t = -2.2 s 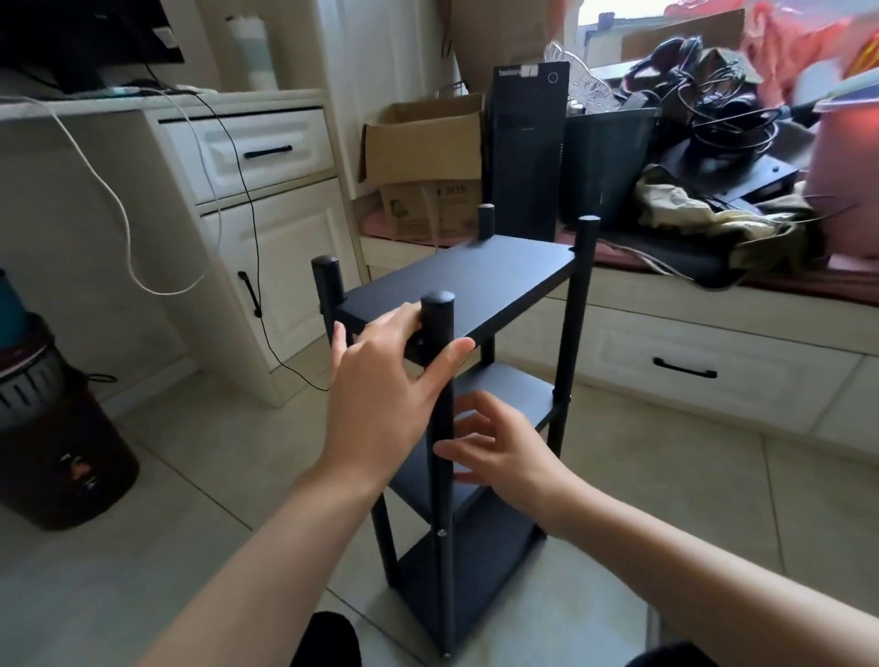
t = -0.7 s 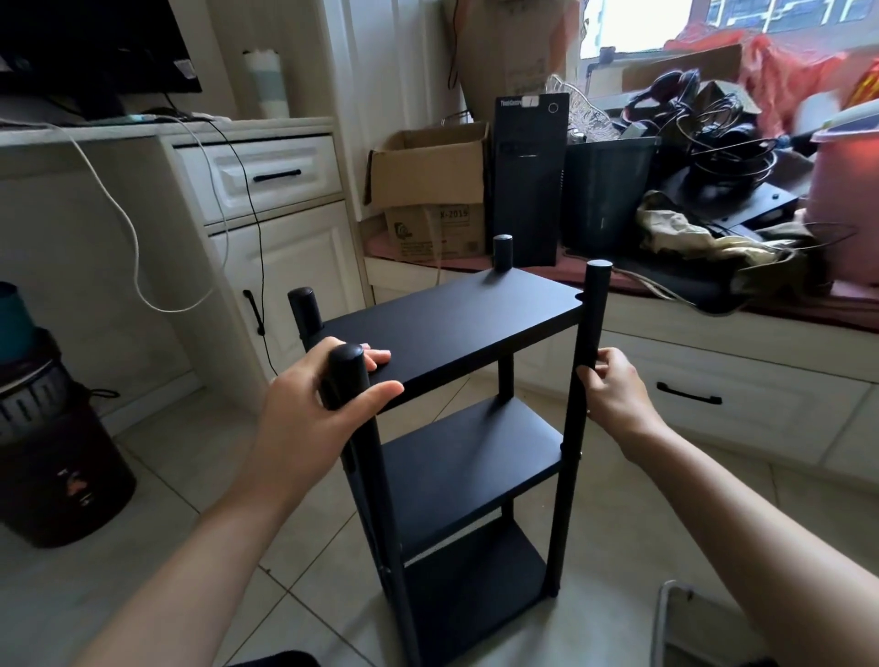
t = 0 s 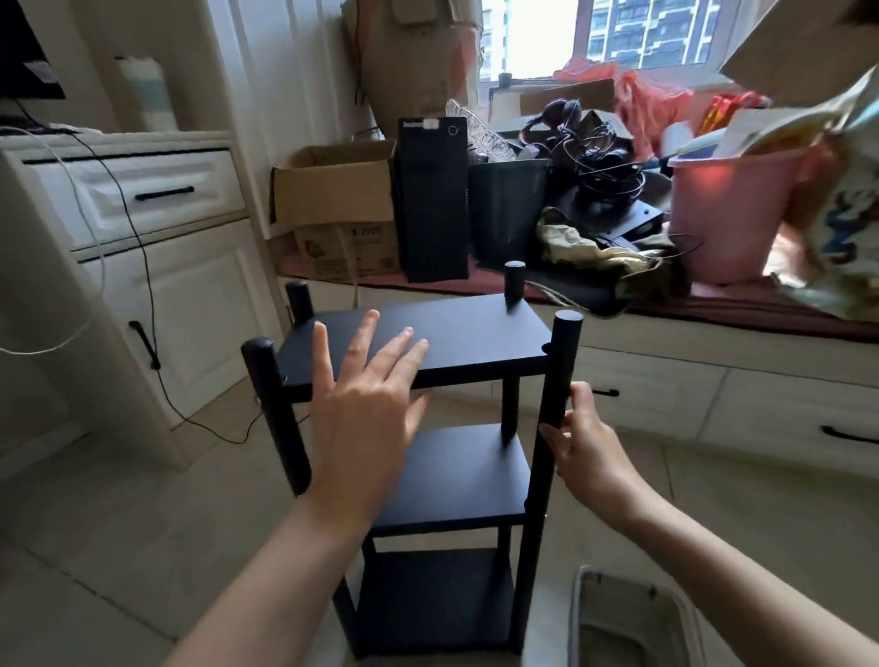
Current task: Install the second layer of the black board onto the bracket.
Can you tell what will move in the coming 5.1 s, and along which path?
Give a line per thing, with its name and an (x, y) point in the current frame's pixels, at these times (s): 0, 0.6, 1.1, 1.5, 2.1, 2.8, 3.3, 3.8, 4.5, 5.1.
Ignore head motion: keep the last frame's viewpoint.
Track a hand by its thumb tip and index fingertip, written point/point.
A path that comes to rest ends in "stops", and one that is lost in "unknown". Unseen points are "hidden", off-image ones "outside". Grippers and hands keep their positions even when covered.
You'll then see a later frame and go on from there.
black three-tier shelf rack: (433, 468) (465, 505) (469, 504) (478, 503) (494, 511) (497, 481) (506, 478) (498, 484) (477, 495) (478, 494)
long silver bolt: hidden outside outside outside outside hidden hidden (612, 641) (659, 486) (692, 478)
left hand: (417, 397)/(411, 341) (516, 408)/(520, 362) (526, 399)/(520, 366) (518, 400)/(521, 366) (508, 408)/(518, 365) (543, 423)/(545, 388) (544, 421)/(543, 388) (543, 422)/(545, 389) (549, 428)/(550, 443) (544, 425)/(548, 417)
right hand: (545, 425)/(550, 405) (570, 465)/(564, 459) (558, 452)/(546, 446) (558, 460)/(544, 457) (648, 600)/(633, 602) outside outside (616, 656)/(611, 653) (614, 475)/(613, 477) (602, 457)/(620, 454)

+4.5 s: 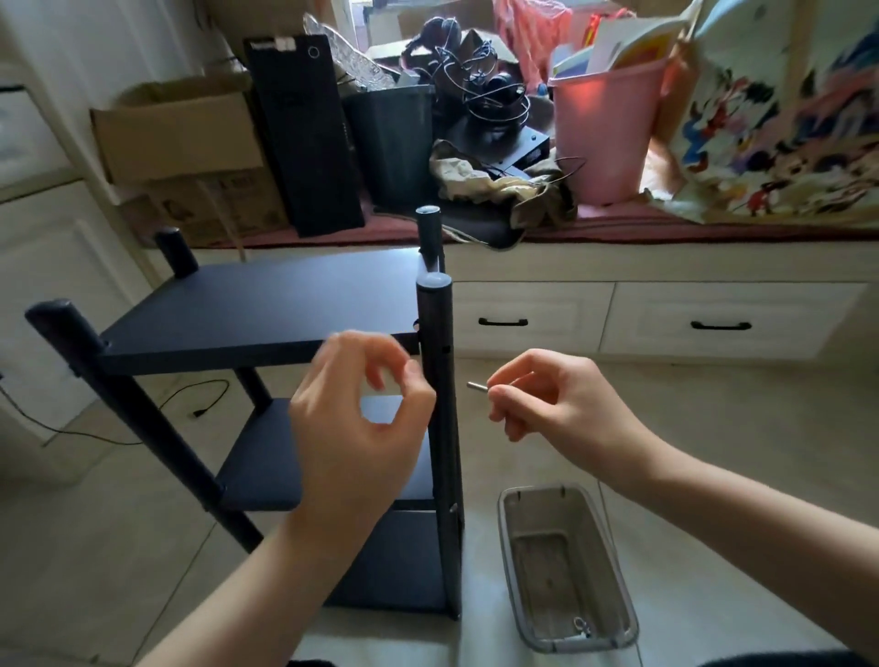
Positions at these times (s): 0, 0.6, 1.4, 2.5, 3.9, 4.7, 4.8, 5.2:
long silver bolt: (479, 388) (444, 363) (411, 379) (394, 370) (388, 377) (391, 376) (391, 377) (381, 380)
left hand: (407, 355)/(412, 371) (407, 355)/(423, 348) (410, 352)/(420, 339) (402, 348)/(417, 343) (407, 352)/(414, 348) (410, 351)/(415, 352) stops
right hand: (491, 392)/(491, 394) (467, 375)/(481, 369) (458, 375)/(478, 369) (433, 364)/(459, 362) (450, 359)/(460, 355) stops

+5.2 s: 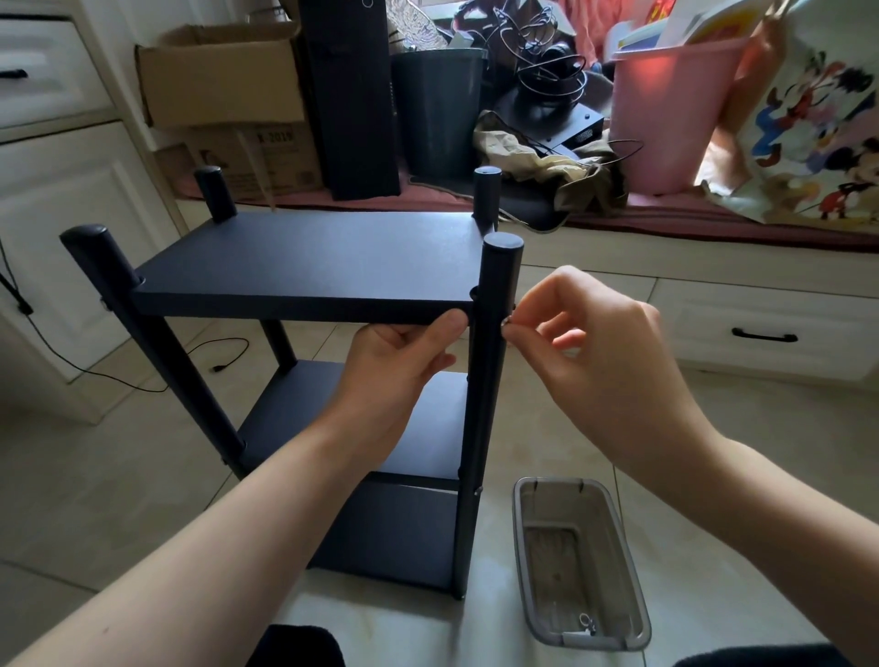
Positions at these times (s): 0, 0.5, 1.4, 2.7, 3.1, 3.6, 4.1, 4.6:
left hand: (464, 318)/(467, 324) (465, 313)/(472, 341) (467, 317)/(469, 343) (459, 317)/(464, 335) (459, 317)/(459, 339) (463, 320)/(468, 334) (516, 341)/(467, 255) (514, 314)/(477, 269)
right hand: (503, 328)/(516, 327) (498, 330)/(515, 320) (493, 324)/(506, 316) (495, 347)/(484, 271) (508, 323)/(493, 266) (509, 322)/(483, 274) (512, 327)/(483, 275) (548, 303)/(521, 274)

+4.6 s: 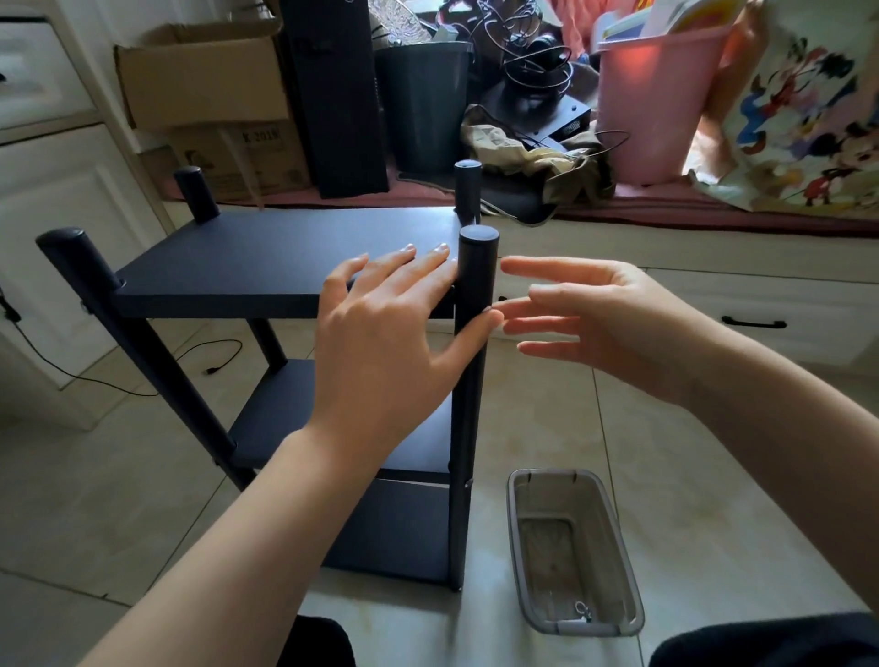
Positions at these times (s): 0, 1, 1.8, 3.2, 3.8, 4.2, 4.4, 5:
black three-tier shelf rack: (368, 413) (401, 409) (430, 391) (332, 408) (123, 453) (153, 487) (207, 483) (288, 462)
left hand: (493, 307)/(457, 263) (488, 293)/(453, 272) (488, 289)/(447, 278) (438, 251)/(425, 221) (9, 215)/outside outside (0, 474)/(14, 467) (132, 536)/(142, 527)
right hand: (527, 295)/(501, 267) (577, 584)/(569, 582) (584, 573)/(574, 562) (449, 346)/(439, 359) (219, 288)/(223, 311) (177, 364)/(186, 371) (204, 383)/(212, 396) (275, 425)/(281, 438)

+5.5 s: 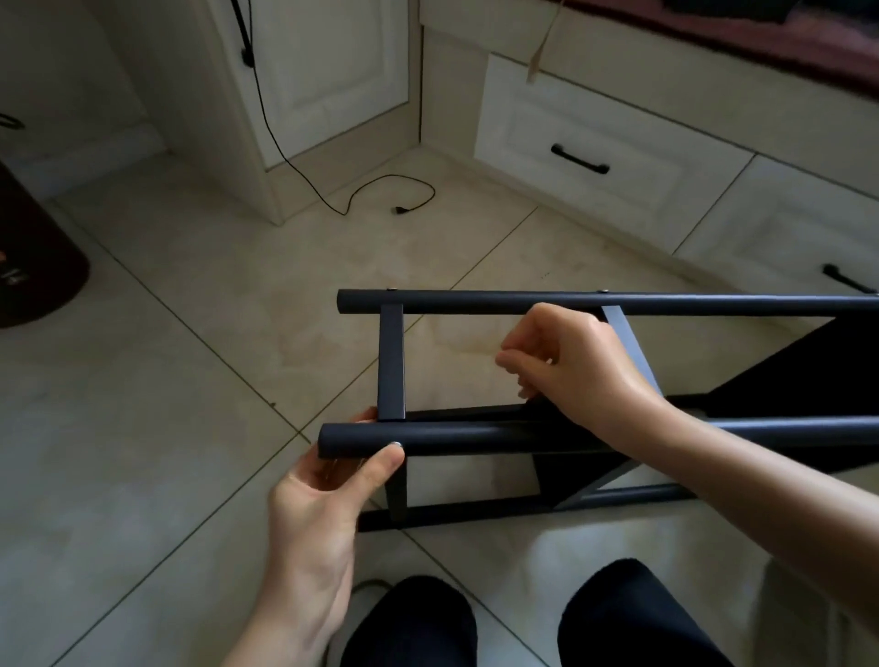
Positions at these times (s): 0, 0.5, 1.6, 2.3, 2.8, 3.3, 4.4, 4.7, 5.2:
black three-tier shelf rack: (597, 419) (573, 397) (563, 396) (560, 400) (563, 404) (560, 402) (574, 401) (570, 398) (563, 397)
long silver bolt: hidden (395, 446) (387, 469) (387, 501) (389, 498) (387, 502) hidden hidden hidden
left hand: (394, 464)/(382, 419) (404, 455)/(366, 429) (414, 458)/(342, 453) (417, 503)/(369, 376) (420, 490)/(380, 382) (425, 500)/(389, 370) stops
right hand: (497, 355)/(512, 354) (420, 263)/(429, 275) (361, 280)/(370, 286) (348, 286)/(360, 293) (368, 269)/(376, 285) (377, 283)/(385, 301) (432, 406)/(435, 412) (427, 428)/(422, 435) (421, 435)/(418, 439)

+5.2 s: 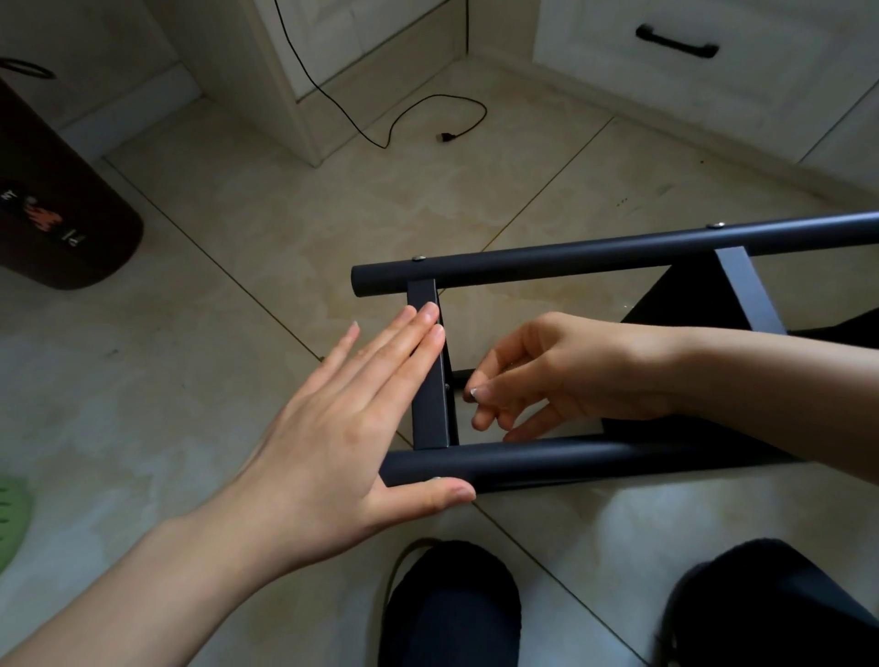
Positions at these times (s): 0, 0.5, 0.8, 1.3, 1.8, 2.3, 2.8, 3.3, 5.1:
right hand: (475, 401)/(471, 406) (436, 423)/(439, 439) (432, 427)/(440, 439) (435, 427)/(442, 443) (438, 427)/(441, 443) (438, 424)/(445, 444) (430, 424)/(440, 447) (438, 430)/(444, 445) (448, 442)/(460, 450)

